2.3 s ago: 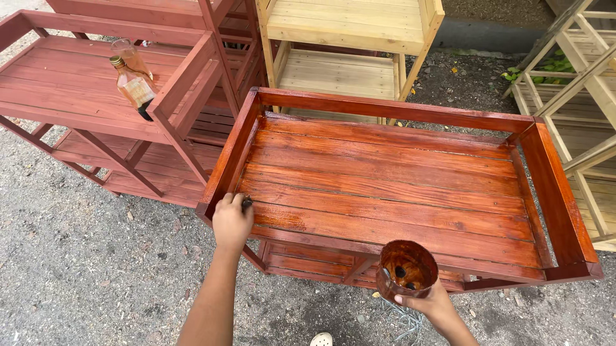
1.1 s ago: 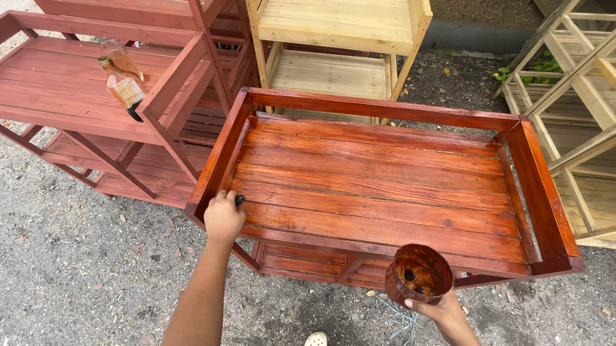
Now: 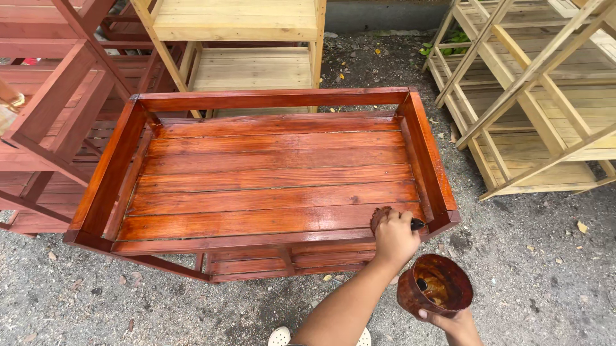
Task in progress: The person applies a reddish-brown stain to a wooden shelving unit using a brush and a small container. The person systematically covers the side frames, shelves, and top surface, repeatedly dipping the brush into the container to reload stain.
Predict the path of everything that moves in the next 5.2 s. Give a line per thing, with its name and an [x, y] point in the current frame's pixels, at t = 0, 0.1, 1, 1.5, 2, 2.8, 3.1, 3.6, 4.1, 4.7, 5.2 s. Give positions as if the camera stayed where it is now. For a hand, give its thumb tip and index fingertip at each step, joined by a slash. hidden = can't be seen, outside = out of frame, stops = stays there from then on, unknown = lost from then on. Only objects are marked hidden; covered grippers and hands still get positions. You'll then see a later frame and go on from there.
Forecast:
cloth-wrapped brush with black and yellow handle: [395, 221] [414, 215] [172, 216] [161, 220] [286, 212] [403, 201] [381, 211] [234, 229] [150, 230] [293, 208] [321, 180]
cut plastic bottle stain container: [435, 287] [446, 296] [386, 266] [402, 264] [405, 248] [438, 265] [444, 266] [408, 275] [379, 285] [402, 308] [418, 322]
left hand: [410, 228]/[407, 220] [416, 217]/[412, 213] [176, 212]/[169, 216] [180, 222]/[173, 216] [310, 213]/[301, 206] [410, 195]/[402, 203] [381, 204]/[375, 213] [228, 223]/[226, 228] [152, 222]/[145, 228] [290, 203]/[286, 202] [321, 177]/[319, 174]
right hand: [422, 314]/[433, 279] [431, 318]/[443, 284] [377, 294]/[383, 262] [392, 288]/[405, 251] [397, 270]/[404, 236] [428, 289]/[436, 256] [433, 290]/[442, 261] [395, 300]/[413, 268] [364, 310]/[388, 278] [382, 331]/[418, 296] [400, 343]/[435, 305]

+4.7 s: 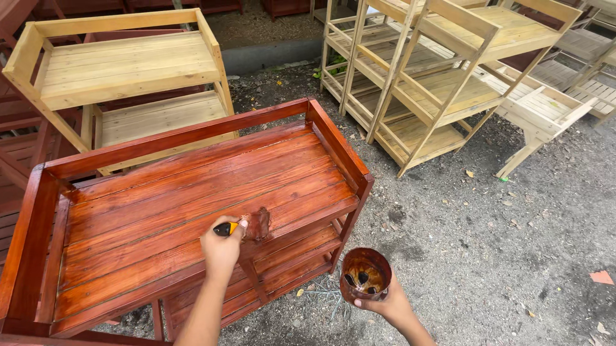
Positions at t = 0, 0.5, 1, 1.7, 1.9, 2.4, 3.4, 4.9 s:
cloth-wrapped brush with black and yellow handle: [244, 227] [262, 196] [275, 185] [320, 178] [314, 183] [259, 204] [87, 253] [324, 199]
cut plastic bottle stain container: [365, 276] [382, 283] [388, 255] [390, 265] [379, 266] [334, 254] [288, 260] [374, 251]
left hand: [239, 223]/[235, 223] [261, 193]/[258, 191] [273, 180]/[268, 181] [321, 170]/[317, 177] [312, 176]/[307, 183] [257, 198]/[251, 206] [92, 256]/[86, 251] [324, 194]/[320, 198]
right hand: [356, 302]/[374, 261] [373, 306]/[389, 264] [381, 278]/[397, 240] [380, 286]/[400, 252] [368, 288]/[390, 255] [323, 282]/[348, 239] [280, 288]/[298, 246] [365, 273]/[377, 246]

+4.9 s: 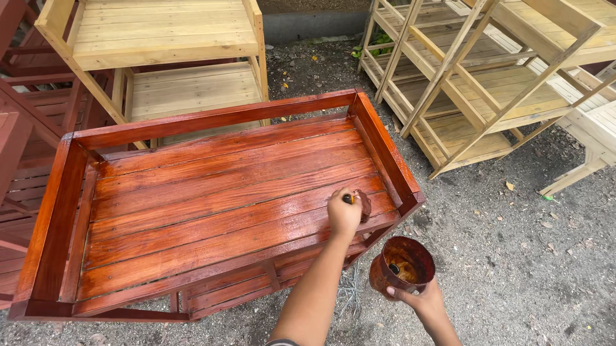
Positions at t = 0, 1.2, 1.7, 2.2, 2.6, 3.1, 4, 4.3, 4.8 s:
cloth-wrapped brush with black and yellow handle: [355, 202] [317, 273] [359, 320] outside outside outside outside outside [252, 303]
cut plastic bottle stain container: [402, 267] [345, 284] [354, 311] outside outside outside outside [299, 345] [331, 338]
left hand: [356, 197]/[351, 200] [314, 273]/[308, 266] [363, 333]/[365, 321] outside outside outside outside outside [243, 321]/[252, 309]
right hand: [390, 290]/[406, 262] [344, 315]/[350, 261] [351, 342]/[348, 273] outside/[299, 326] outside outside outside/[325, 342] outside/[308, 320] outside/[344, 326]

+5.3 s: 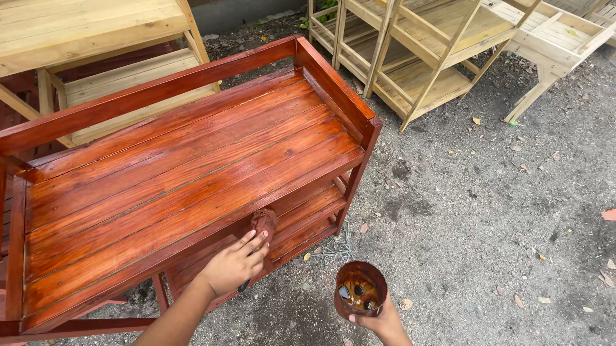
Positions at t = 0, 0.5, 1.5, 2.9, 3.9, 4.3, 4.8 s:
cloth-wrapped brush with black and yellow handle: [258, 240] [340, 185] [238, 236] [107, 328] [122, 308] [166, 286] [105, 314]
cut plastic bottle stain container: [360, 291] [394, 285] [306, 303] [233, 344] [265, 327] [248, 327] [261, 324]
left hand: [251, 271]/[257, 260] [339, 216]/[337, 210] [240, 268]/[242, 260] outside/[123, 340] [138, 327]/[140, 319] [175, 314]/[176, 306] [121, 333]/[122, 326]
right hand: [351, 316]/[369, 279] [383, 308]/[400, 274] [295, 334]/[313, 291] outside/[245, 325] outside/[273, 313] outside/[258, 313] outside/[268, 310]

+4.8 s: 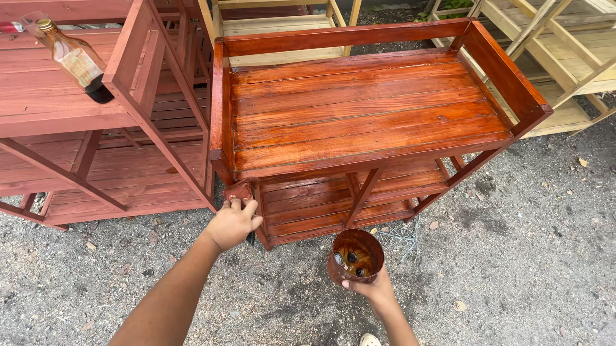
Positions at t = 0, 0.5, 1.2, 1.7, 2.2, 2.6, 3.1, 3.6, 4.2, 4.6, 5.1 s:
cloth-wrapped brush with black and yellow handle: [242, 204] [336, 205] [314, 171] [241, 187] [357, 164] [427, 154] [494, 154] [472, 233] [419, 263] [382, 274] [342, 311]
cut plastic bottle stain container: [355, 259] [384, 278] [396, 252] [399, 246] [454, 250] [474, 256] [495, 270] [456, 250] [412, 261] [382, 269] [341, 278]
left hand: [248, 223]/[251, 218] [329, 227]/[338, 213] [314, 171]/[311, 168] [246, 185]/[242, 179] [376, 169]/[372, 162] [446, 159]/[445, 155] [502, 154]/[497, 151] [480, 238]/[478, 231] [421, 273]/[427, 266] [380, 284]/[387, 278] [336, 322]/[347, 313]
right hand: [345, 285]/[361, 251] [370, 303]/[389, 273] [388, 279]/[397, 246] [395, 272]/[402, 239] [445, 273]/[454, 243] [464, 278]/[470, 252] [482, 290]/[495, 263] [447, 271]/[468, 236] [404, 285]/[412, 235] [369, 291]/[376, 235] [334, 307]/[339, 254]

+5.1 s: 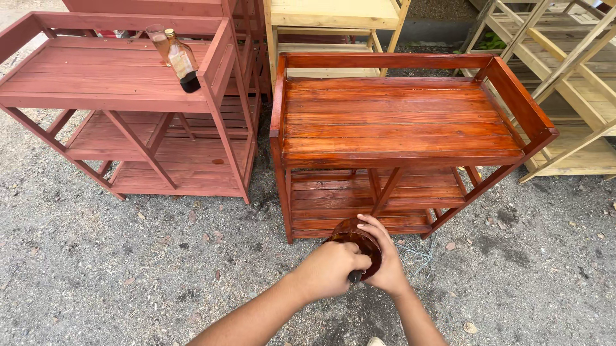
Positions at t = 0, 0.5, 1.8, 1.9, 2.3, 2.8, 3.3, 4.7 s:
cloth-wrapped brush with black and yellow handle: [355, 270] [335, 270] [273, 214] [269, 207] [260, 173] [261, 140] [277, 181] [266, 151]
cut plastic bottle stain container: [357, 248] [343, 260] [331, 224] [322, 217] [307, 200] [313, 193] [318, 209] [320, 214]
left hand: [349, 278]/[360, 272] [338, 281]/[341, 271] [274, 221]/[266, 216] [264, 214]/[257, 210] [258, 177]/[251, 176] [259, 145]/[253, 144] [276, 186]/[274, 183] [268, 151]/[262, 151]
right hand: [348, 272]/[358, 227] [332, 280]/[342, 238] [328, 243]/[339, 209] [319, 235]/[331, 204] [300, 214]/[316, 190] [305, 207]/[324, 182] [310, 220]/[330, 199] [310, 224]/[334, 205]

